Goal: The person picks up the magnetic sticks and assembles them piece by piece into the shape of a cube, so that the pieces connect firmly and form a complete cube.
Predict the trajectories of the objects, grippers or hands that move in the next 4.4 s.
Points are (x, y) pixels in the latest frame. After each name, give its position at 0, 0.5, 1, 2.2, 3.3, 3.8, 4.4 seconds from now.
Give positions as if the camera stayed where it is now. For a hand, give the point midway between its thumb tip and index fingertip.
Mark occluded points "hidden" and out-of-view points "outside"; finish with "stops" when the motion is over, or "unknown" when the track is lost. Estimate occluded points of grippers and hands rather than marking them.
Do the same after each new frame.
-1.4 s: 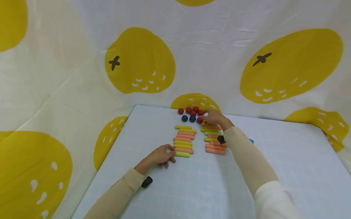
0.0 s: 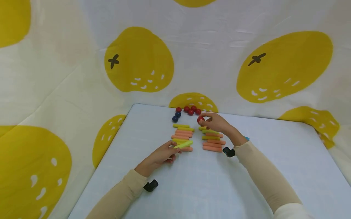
light green magnetic stick: (183, 145) (186, 139) (189, 146) (192, 165) (188, 168) stops
red magnetic ball: (201, 120) (196, 129) (191, 131) (191, 148) (188, 151) stops
pink magnetic stick: (212, 149) (212, 149) (212, 149) hidden (212, 149) (213, 147) (201, 150)
left hand: (179, 149) (181, 146) (189, 152) (191, 150) (188, 153) stops
right hand: (199, 120) (194, 129) (190, 132) (193, 148) (218, 150) (220, 147) (205, 147)

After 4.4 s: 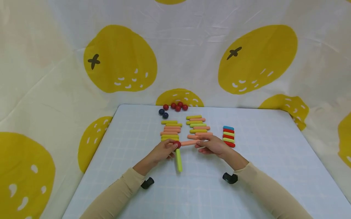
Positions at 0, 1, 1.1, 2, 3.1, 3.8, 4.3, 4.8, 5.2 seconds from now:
light green magnetic stick: (179, 160) (181, 178) (180, 180) (182, 177) (183, 180) stops
red magnetic ball: (177, 144) (169, 168) (167, 171) (166, 176) (167, 180) stops
pink magnetic stick: (190, 143) (178, 157) (175, 159) (167, 160) stops
red magnetic ball: (185, 108) (185, 108) (185, 108) (185, 108) (184, 107) (178, 120) (169, 139) (168, 143) (167, 145)
left hand: (177, 146) (177, 161) (176, 159) (169, 159) stops
right hand: (193, 140) (181, 151) (178, 152) (197, 107) (183, 107) (178, 119) (167, 141) (166, 144) (165, 145)

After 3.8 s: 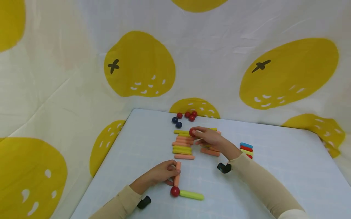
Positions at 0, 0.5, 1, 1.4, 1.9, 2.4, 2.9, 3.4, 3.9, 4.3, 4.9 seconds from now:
pink magnetic stick: (177, 174) (177, 174) (177, 175) (177, 175) (178, 179) (177, 181) stops
red magnetic ball: (192, 132) (181, 153) (179, 157) (178, 158) (179, 161) (178, 164) stops
pink magnetic stick: (210, 153) (210, 153) (210, 153) (210, 153) (210, 153) (210, 153) (210, 153) (211, 154) (209, 154) (196, 162) (192, 165)
left hand: (180, 173) (179, 173) (180, 174) (177, 173) (180, 163) stops
right hand: (192, 131) (178, 154) (178, 157) (177, 158) (178, 160) (188, 156) (228, 153) (217, 153) (213, 153) (201, 161) (197, 164)

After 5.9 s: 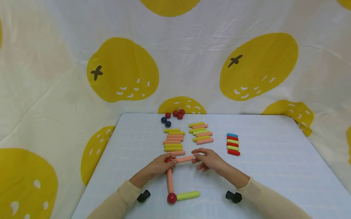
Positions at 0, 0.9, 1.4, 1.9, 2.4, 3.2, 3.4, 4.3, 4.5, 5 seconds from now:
light green magnetic stick: (188, 195) (187, 194) (187, 194) (187, 194) (187, 194) (187, 194) (187, 194) (187, 194) (187, 198) (196, 186)
red magnetic ball: (172, 198) (171, 202) (171, 202) (171, 202) (171, 202) (171, 202) (171, 202) (171, 202) (171, 202) (190, 202)
pink magnetic stick: (170, 180) (166, 183) (166, 183) (166, 183) (166, 183) (166, 183) (166, 183) (166, 183) (166, 183) (175, 195)
red magnetic ball: (168, 161) (165, 164) (163, 165) (163, 165) (163, 164) (163, 162) (163, 162) hidden hidden (159, 188)
pink magnetic stick: (184, 159) (180, 160) (178, 161) (178, 161) (178, 160) (177, 158) (177, 158) (176, 162) (176, 162) (166, 171)
red magnetic ball: (180, 116) (180, 116) (180, 116) (179, 116) (185, 114) (190, 151) (189, 153) (187, 157) (187, 157) (170, 159)
left hand: (177, 164) (174, 165) (172, 166) (172, 167) (172, 165) (171, 164) (171, 164) (173, 169) (173, 168) (164, 180)
right hand: (193, 154) (187, 118) (180, 117) (177, 116) (183, 115) (190, 151) (189, 153) (192, 186) (193, 198) (197, 182)

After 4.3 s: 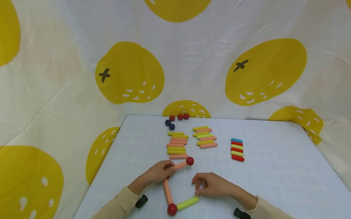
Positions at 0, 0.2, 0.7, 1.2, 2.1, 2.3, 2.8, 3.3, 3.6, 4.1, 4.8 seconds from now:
light green magnetic stick: (188, 203) (188, 203) (198, 191) (197, 183) stops
red magnetic ball: (172, 209) (172, 209) (191, 207) (197, 201) stops
pink magnetic stick: (167, 190) (167, 190) (176, 199) (181, 200) stops
red magnetic ball: hidden hidden (161, 191) (164, 199) stops
pink magnetic stick: (179, 165) (179, 166) (168, 174) (167, 180) stops
red magnetic ball: (190, 161) (189, 161) (173, 162) (167, 166) (168, 165) (168, 166) (168, 165) (168, 165) stops
pink magnetic stick: (208, 145) (208, 145) (208, 145) (208, 145) (208, 145) (206, 146) (205, 146) (196, 154) (185, 160) (179, 162) (179, 165)
left hand: (176, 172) (175, 172) (166, 183) (165, 189) (166, 167) (167, 166) (168, 166) (169, 167) (168, 167) (168, 166) (173, 169)
right hand: (193, 191) (194, 203) (199, 187) (196, 176) (218, 141) (216, 142) (212, 145) (203, 153) (192, 159) (185, 162) (187, 165)

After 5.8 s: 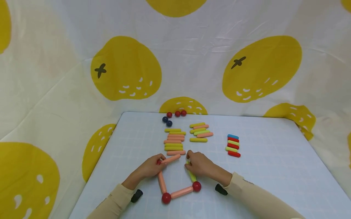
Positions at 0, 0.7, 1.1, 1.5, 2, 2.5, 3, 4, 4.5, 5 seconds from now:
red magnetic ball: (183, 113) (183, 113) (183, 113) (183, 113) (183, 113) (181, 136) (183, 152) stops
right hand: (185, 165) (190, 124) (188, 113) (185, 111) (182, 112) (181, 136) (182, 153) (187, 153) (190, 168) (187, 172)

